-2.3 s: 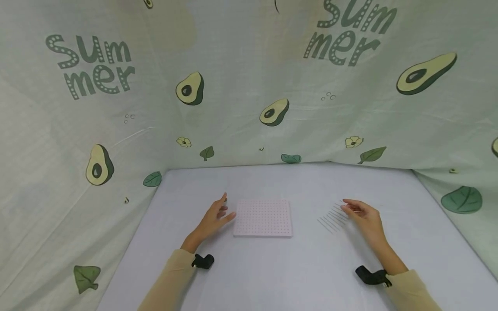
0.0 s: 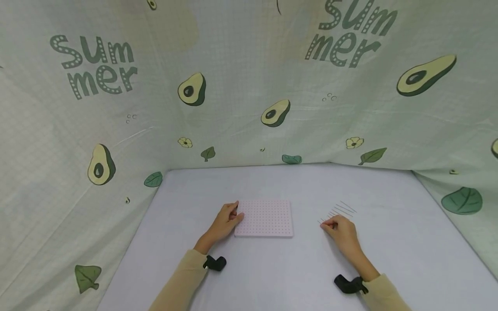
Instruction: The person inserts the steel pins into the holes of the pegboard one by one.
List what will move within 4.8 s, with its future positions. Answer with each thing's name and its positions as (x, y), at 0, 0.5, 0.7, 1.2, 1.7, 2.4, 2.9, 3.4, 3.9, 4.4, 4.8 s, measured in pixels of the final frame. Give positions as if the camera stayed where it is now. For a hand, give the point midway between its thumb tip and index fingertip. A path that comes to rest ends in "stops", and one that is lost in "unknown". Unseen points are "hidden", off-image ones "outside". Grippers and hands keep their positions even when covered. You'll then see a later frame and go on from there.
thin steel pin: (320, 223) (321, 224) (320, 224) (320, 225) (320, 226) (321, 222) (318, 216) (309, 216) (296, 213) (279, 207) (271, 207)
right hand: (327, 229) (327, 229) (328, 229) (327, 229) (327, 230) (327, 226) (324, 220) (315, 214) (301, 208) (283, 204) (276, 203)

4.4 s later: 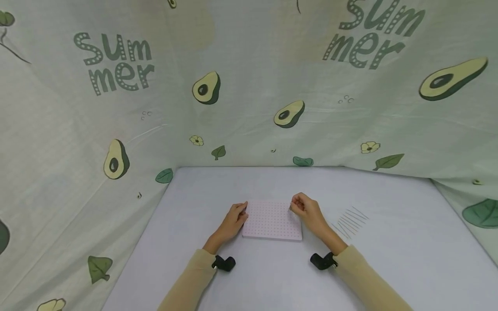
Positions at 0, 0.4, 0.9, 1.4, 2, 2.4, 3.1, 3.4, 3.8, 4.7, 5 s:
thin steel pin: (289, 210) (282, 209) (270, 207) (261, 207) (255, 209) stops
right hand: (294, 207) (286, 205) (274, 204) (263, 205) (258, 207) (256, 208) (256, 210) (260, 210) (269, 209) (293, 209) (303, 209)

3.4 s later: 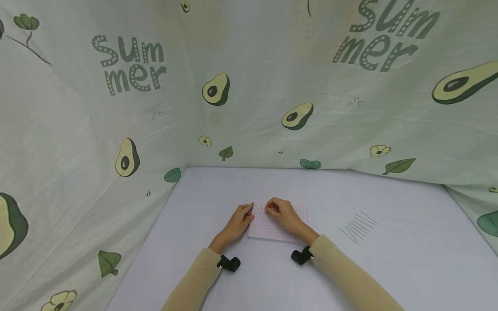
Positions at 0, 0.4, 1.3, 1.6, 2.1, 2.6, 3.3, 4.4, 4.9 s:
right hand: (267, 211) (276, 210) (300, 211) (310, 212) (327, 215) (344, 220) (354, 232) (350, 235) (351, 237)

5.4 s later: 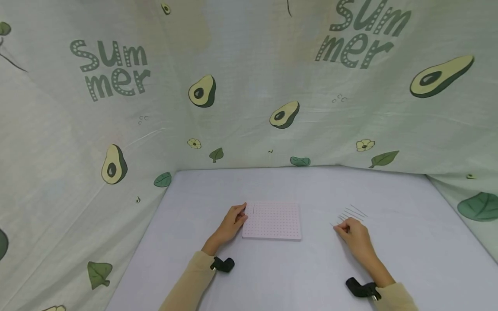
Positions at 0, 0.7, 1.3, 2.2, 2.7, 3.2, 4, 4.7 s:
thin steel pin: (334, 226) (333, 226) (335, 221) (323, 223) (310, 218) (296, 214) (275, 208) (262, 208)
right hand: (342, 232) (341, 231) (343, 226) (327, 220) (315, 214) (301, 210) (278, 205) (266, 206)

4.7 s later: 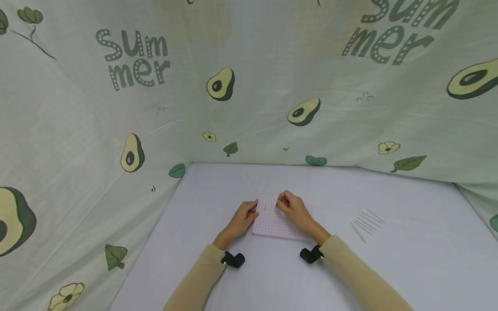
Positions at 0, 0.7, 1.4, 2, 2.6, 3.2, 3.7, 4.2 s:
right hand: (280, 205) (273, 206) (272, 206) (270, 208) (279, 206) (308, 206) (340, 208) (358, 217)

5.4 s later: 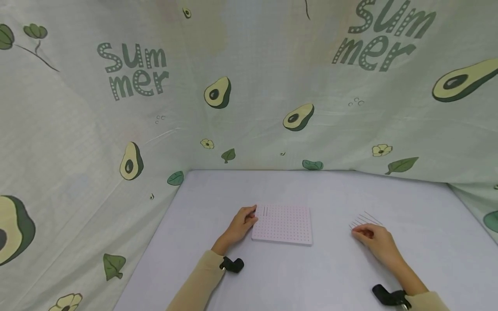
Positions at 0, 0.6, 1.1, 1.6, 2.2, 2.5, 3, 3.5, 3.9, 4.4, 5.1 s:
thin steel pin: hidden hidden hidden hidden (353, 233) (354, 232) (356, 229) (356, 230) (353, 229) (352, 226) (341, 225)
right hand: (358, 236) (359, 237) (360, 239) (361, 238) (361, 237) (361, 237) (363, 235) (363, 235) (359, 233) (358, 231) (344, 222)

